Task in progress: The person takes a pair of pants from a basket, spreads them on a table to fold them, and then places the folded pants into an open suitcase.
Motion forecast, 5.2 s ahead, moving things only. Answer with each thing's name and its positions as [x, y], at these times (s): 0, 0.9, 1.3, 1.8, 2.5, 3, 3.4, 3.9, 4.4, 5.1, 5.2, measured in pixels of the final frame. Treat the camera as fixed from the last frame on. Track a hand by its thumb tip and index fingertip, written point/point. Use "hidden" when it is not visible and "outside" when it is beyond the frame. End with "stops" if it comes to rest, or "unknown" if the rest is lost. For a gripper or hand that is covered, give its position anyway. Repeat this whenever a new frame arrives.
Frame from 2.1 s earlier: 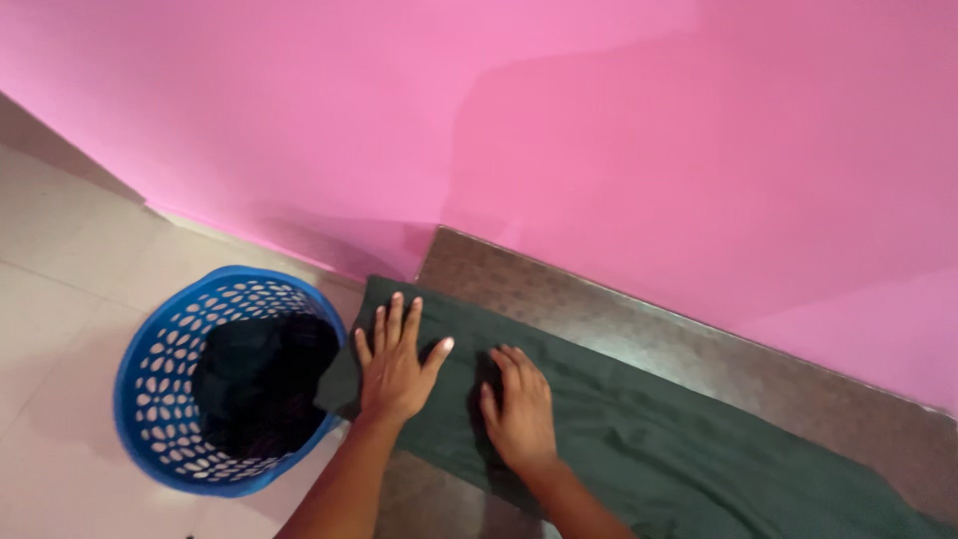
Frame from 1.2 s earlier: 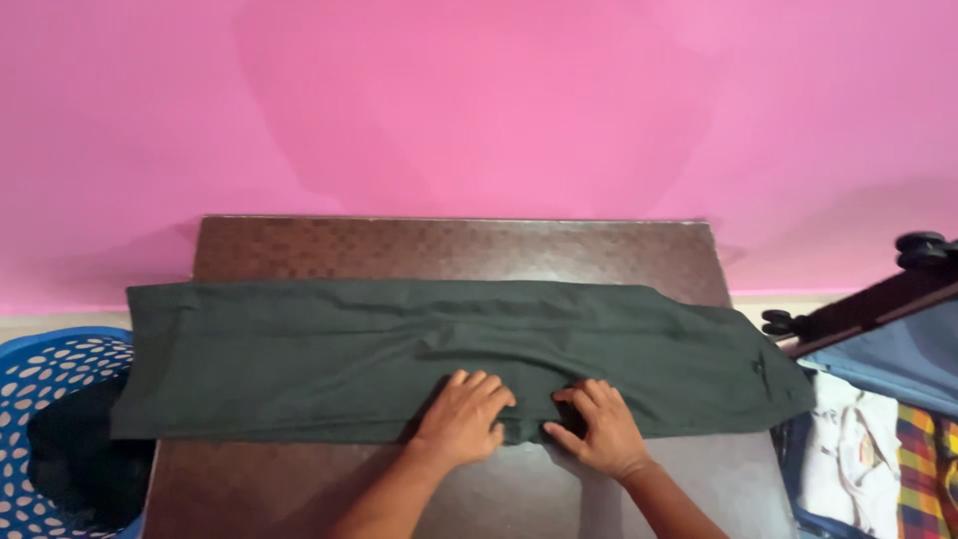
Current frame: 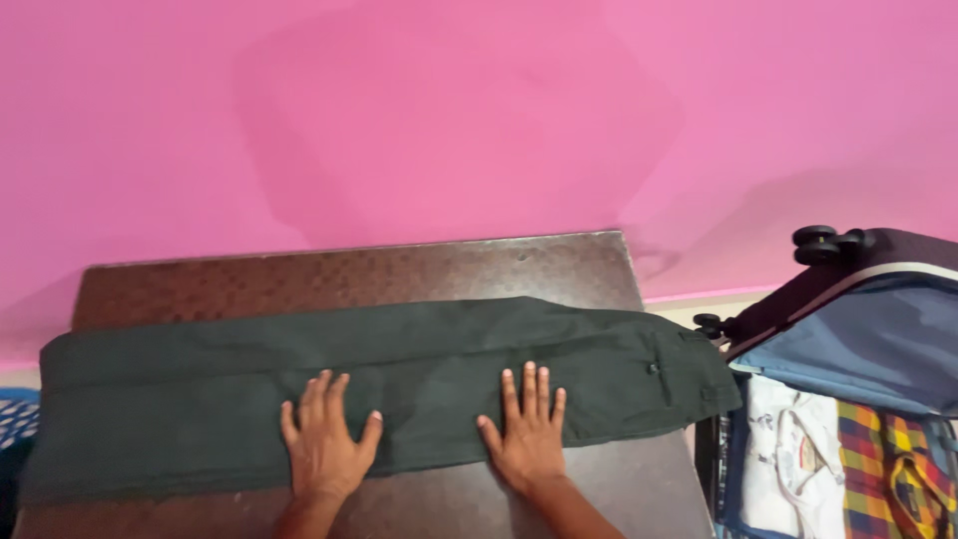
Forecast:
dark green pants: [397, 392] [362, 392] [370, 380] [366, 383] [363, 377] [361, 382] [360, 380] [356, 381] [359, 380] [365, 393] [363, 394]
left hand: [381, 415]/[346, 369] [465, 371]/[432, 318] stops
right hand: [483, 420]/[512, 372] [508, 364]/[528, 323] [493, 316]/[484, 284] [496, 321]/[479, 313] [485, 279]/[479, 278] [478, 296]/[463, 297] [495, 265]/[479, 264] [472, 299]/[453, 292] [477, 252]/[476, 247] [517, 328]/[544, 294] [527, 330]/[558, 295]

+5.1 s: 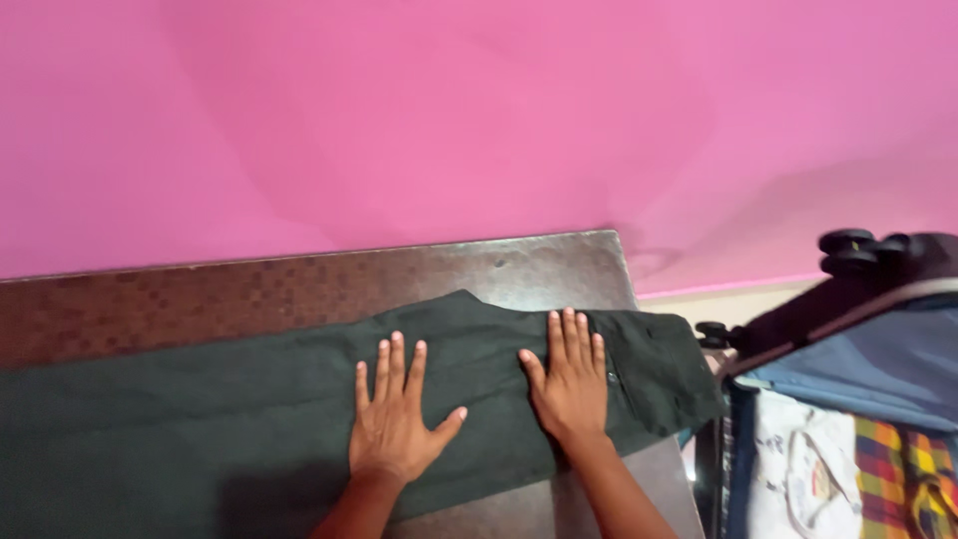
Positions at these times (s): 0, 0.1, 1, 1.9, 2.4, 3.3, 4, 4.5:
dark green pants: [341, 434] [339, 436] [340, 428] [393, 406] [331, 425] [323, 437] [333, 451] [377, 436]
left hand: [462, 411]/[416, 337] [463, 412]/[417, 339] [469, 414]/[419, 339] [218, 438]/[168, 401] [142, 468]/[100, 427] outside outside [92, 499]/[56, 415]
right hand: [521, 354]/[554, 313] [534, 356]/[570, 314] [499, 384]/[537, 338] [398, 411]/[415, 368] [339, 419]/[345, 373] [198, 451]/[221, 392] stops

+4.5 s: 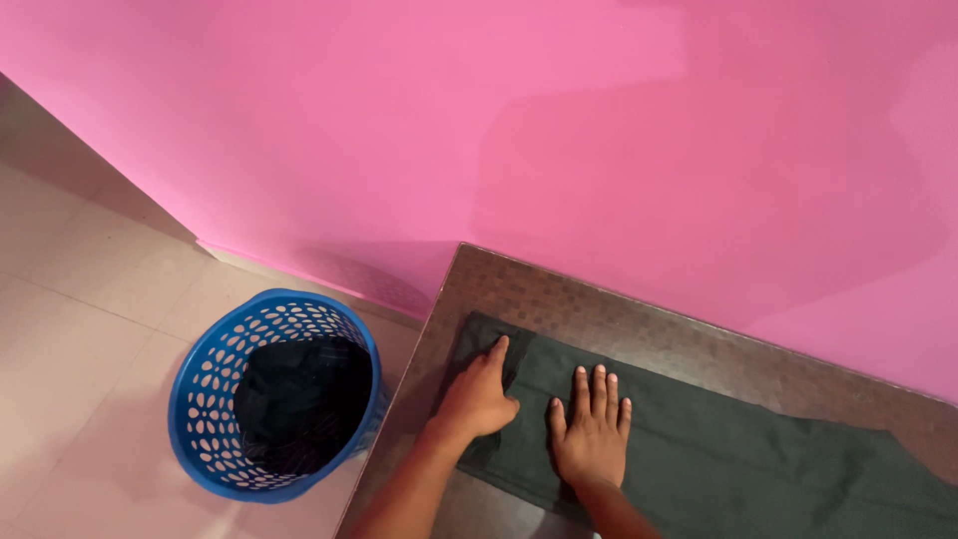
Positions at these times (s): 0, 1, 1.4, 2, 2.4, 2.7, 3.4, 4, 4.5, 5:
dark green pants: [756, 476] [752, 476] [746, 471] [743, 466] [737, 468] [738, 471] [751, 487] [748, 485] [735, 481] [740, 488]
left hand: [511, 404]/[498, 335] [508, 376]/[511, 337] [526, 396]/[513, 335] [470, 410]/[455, 348] [468, 418]/[455, 349] [470, 413]/[456, 345] [465, 407]/[451, 342] [468, 407]/[453, 341] [466, 409]/[451, 343] [465, 365]/[438, 347]
right hand: [558, 401]/[585, 368] [555, 399]/[583, 368] [552, 398]/[579, 365] [553, 397]/[581, 364] [462, 379]/[471, 335] [522, 351]/[553, 313] [553, 389]/[591, 355] [534, 377]/[566, 339] [595, 408]/[637, 377] [596, 410]/[636, 377]

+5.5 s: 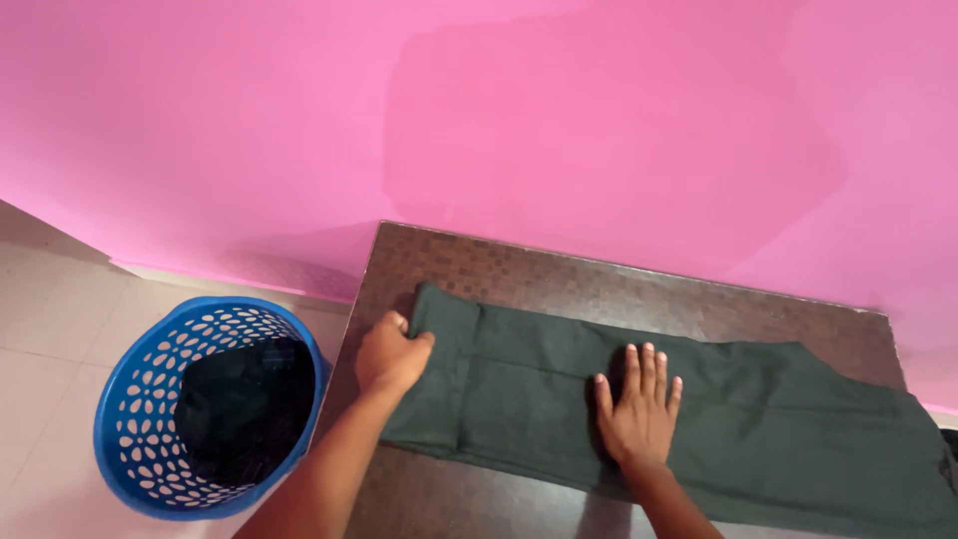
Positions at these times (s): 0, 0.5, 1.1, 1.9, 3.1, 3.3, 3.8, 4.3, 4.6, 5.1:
dark green pants: [689, 422] [736, 436] [733, 434] [732, 432] [724, 431] [729, 429] [725, 435] [723, 427] [719, 426] [711, 416]
left hand: [429, 336]/[405, 332] [530, 348]/[512, 329] [600, 382]/[591, 355] [620, 427]/[586, 346] [605, 398]/[589, 336] [599, 381]/[582, 327] [513, 310]/[494, 321] [505, 310]/[491, 322] [506, 320]/[485, 332] [455, 337]/[440, 333]
right hand: [599, 379]/[632, 346] [612, 388]/[640, 357] [614, 389]/[643, 359] [613, 389]/[642, 359] [614, 388]/[641, 359] [615, 390]/[641, 359] [578, 392]/[595, 355] [492, 433]/[508, 378] [537, 390]/[574, 349] [487, 397]/[517, 352]

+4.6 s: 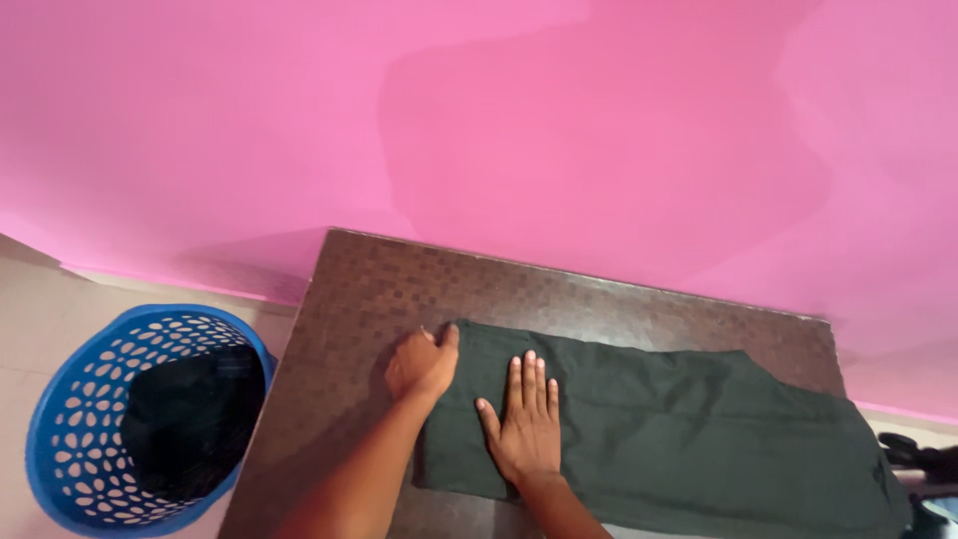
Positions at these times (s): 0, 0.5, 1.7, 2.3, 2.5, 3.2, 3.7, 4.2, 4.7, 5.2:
dark green pants: [659, 434] [652, 424] [658, 429] [665, 434] [664, 436] [676, 446] [666, 437] [676, 445] stops
left hand: [453, 329]/[433, 342] [403, 347]/[390, 343] [448, 321]/[442, 321] [467, 413]/[444, 363] [477, 417]/[451, 365] [496, 405]/[485, 365] [516, 377]/[522, 344] [469, 359]/[454, 359] [471, 351]/[454, 349] [476, 349]/[459, 350]
right hand: [481, 400]/[520, 359] [429, 408]/[461, 362] [435, 359]/[457, 343] [514, 383]/[534, 380] [524, 388]/[533, 389] [562, 416]/[579, 402] [513, 456]/[564, 412] [444, 522]/[451, 452] [428, 519]/[424, 461] [443, 459]/[475, 444]

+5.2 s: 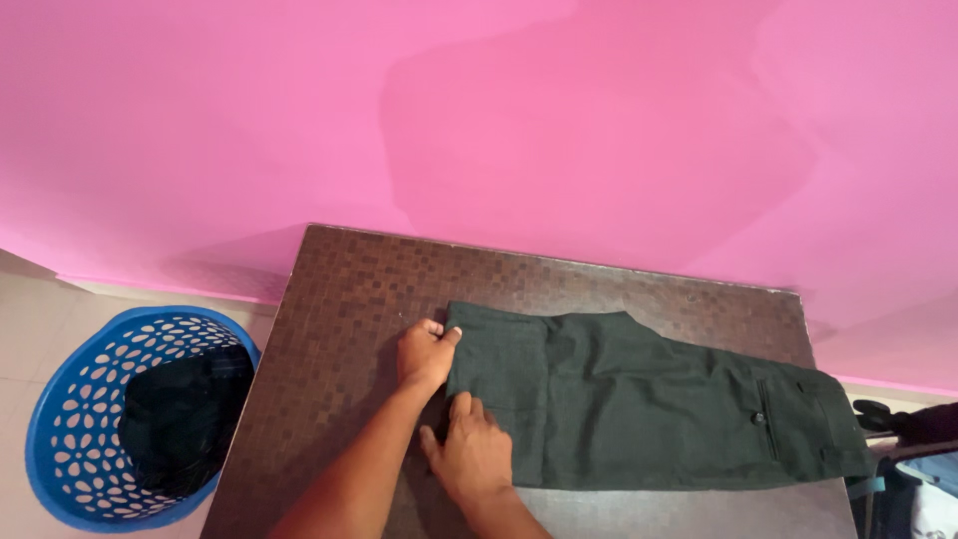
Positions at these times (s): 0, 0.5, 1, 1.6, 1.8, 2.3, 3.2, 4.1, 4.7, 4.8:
dark green pants: [644, 409] [643, 406] [643, 410] [645, 407] [649, 402] [652, 403] [654, 397] [586, 394] [614, 396] [615, 392]
left hand: [457, 332]/[442, 335] [451, 326]/[436, 326] [495, 383]/[473, 337] [440, 388]/[418, 380] [458, 404]/[419, 376] [463, 412]/[430, 375] [458, 371]/[441, 379] [397, 360]/[381, 353] [501, 348]/[490, 339] [498, 339]/[493, 327]
right hand: [426, 435]/[457, 419] [416, 463]/[429, 445] [491, 403]/[520, 362] [468, 384]/[457, 359] [448, 383]/[429, 364] [454, 377]/[449, 380] [445, 421]/[503, 365] [432, 414]/[461, 367] [503, 325]/[503, 323] [515, 330]/[522, 325]

